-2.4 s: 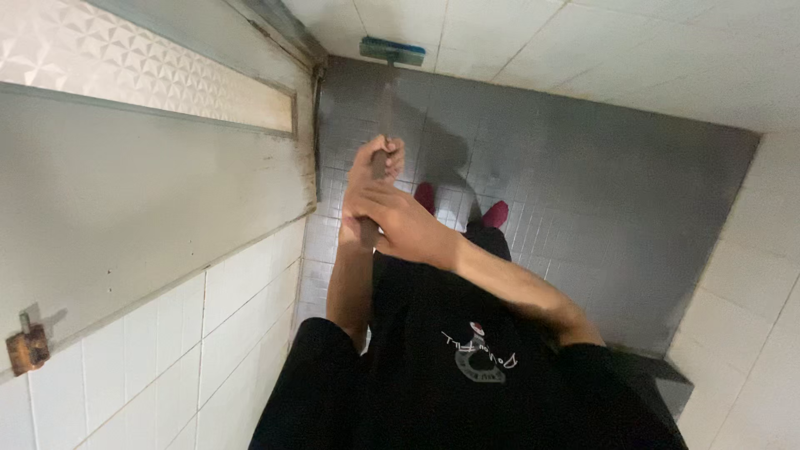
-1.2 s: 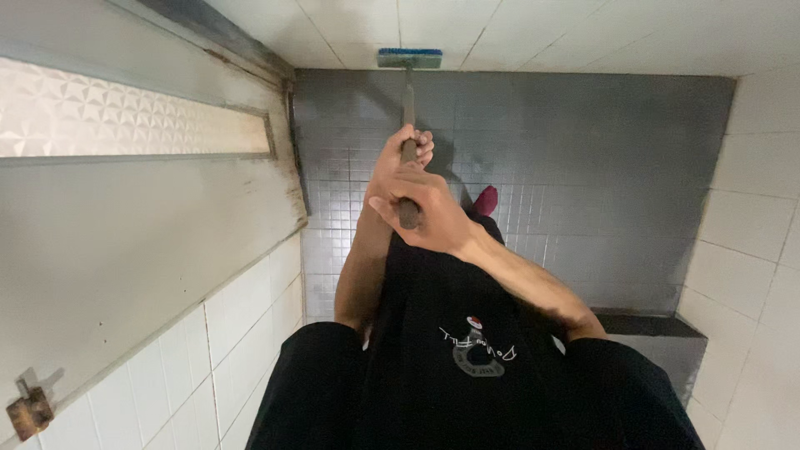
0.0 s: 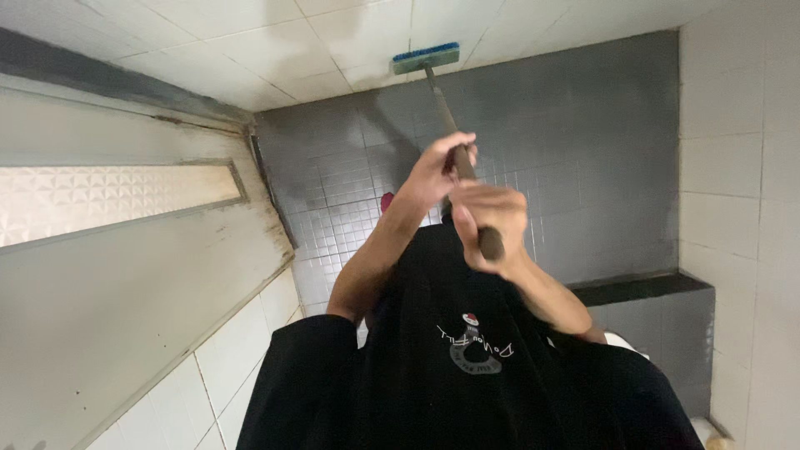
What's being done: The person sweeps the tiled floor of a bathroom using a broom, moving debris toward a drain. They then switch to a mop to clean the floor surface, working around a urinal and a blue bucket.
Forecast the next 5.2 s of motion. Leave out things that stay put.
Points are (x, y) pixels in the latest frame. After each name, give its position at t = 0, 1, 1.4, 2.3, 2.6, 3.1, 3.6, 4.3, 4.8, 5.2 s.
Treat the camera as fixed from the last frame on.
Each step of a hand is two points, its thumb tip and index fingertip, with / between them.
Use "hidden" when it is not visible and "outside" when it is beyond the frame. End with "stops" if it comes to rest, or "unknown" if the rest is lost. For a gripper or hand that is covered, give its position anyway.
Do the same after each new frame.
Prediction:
long-handled scrub broom with blue bristles: (446, 116) (551, 111) (604, 103) (609, 74) (567, 75) (567, 86) (674, 72) (537, 97) (495, 142) (469, 171)
left hand: (466, 136)/(466, 145) (562, 133)/(556, 150) (617, 129)/(602, 142) (608, 87)/(597, 103) (583, 99)/(569, 99) (566, 100)/(563, 105) (657, 94)/(644, 108) (539, 127)/(536, 125) (506, 156)/(496, 163) (497, 180)/(489, 178)
right hand: (460, 206)/(472, 236) (619, 204)/(606, 231) (729, 196)/(681, 228) (712, 102)/(680, 140) (603, 103)/(602, 110) (613, 127)/(606, 130) outside/(772, 175) (593, 134)/(603, 152) (515, 178)/(518, 188) (493, 190)/(496, 200)

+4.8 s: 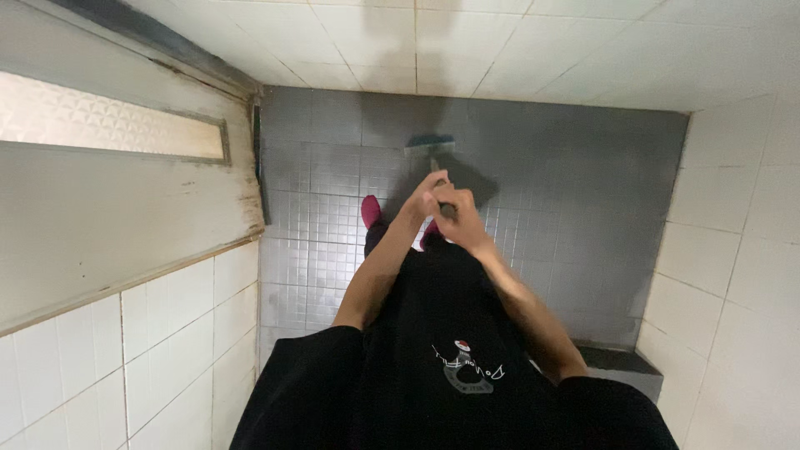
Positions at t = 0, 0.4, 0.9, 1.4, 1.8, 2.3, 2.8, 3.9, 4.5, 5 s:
long-handled scrub broom with blue bristles: (434, 164) (407, 186) (371, 175) (349, 143) (330, 144) (331, 115) (323, 137) (218, 138) (127, 132) (107, 123)
left hand: (453, 182)/(443, 187) (440, 203)/(433, 199) (411, 196)/(398, 191) (385, 157)/(381, 165) (374, 161)/(360, 178) (391, 124)/(380, 129) (380, 158)/(367, 158) (264, 151)/(274, 156) (199, 129)/(197, 149) (188, 123)/(186, 141)
right hand: (426, 200)/(431, 211) (412, 207)/(414, 218) (375, 201)/(386, 215) (329, 203)/(350, 216) (302, 241)/(330, 256) (321, 140)/(327, 153) (303, 172)/(321, 191) (208, 199)/(233, 207) (93, 192)/(122, 200) (79, 182)/(106, 188)

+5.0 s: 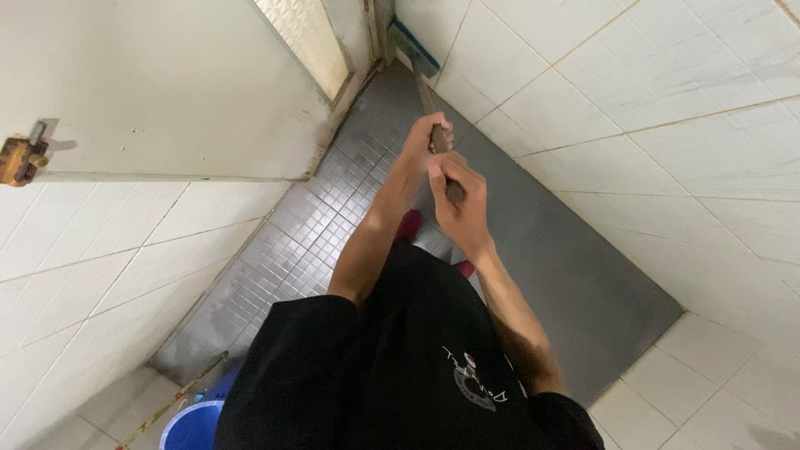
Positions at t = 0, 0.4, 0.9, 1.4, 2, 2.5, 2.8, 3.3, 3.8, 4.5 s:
long-handled scrub broom with blue bristles: (426, 98) (447, 106) (559, 175) (651, 268) (777, 372) outside (760, 376) (697, 322) (711, 326) (675, 305)
left hand: (447, 121)/(429, 132) (457, 132)/(443, 139) (535, 190)/(522, 193) (612, 259)/(602, 262) (728, 353)/(711, 344) (756, 384)/(740, 378) (697, 346)/(683, 340) (645, 305)/(636, 304) (650, 310)/(643, 310) (632, 295)/(618, 296)
right hand: (432, 167)/(440, 182) (456, 169)/(457, 188) (534, 208)/(534, 230) (654, 300)/(639, 306) (779, 400)/(777, 401) outside (792, 423)/(767, 421) (724, 379)/(706, 381) (739, 401)/(725, 403) (700, 363)/(684, 369)

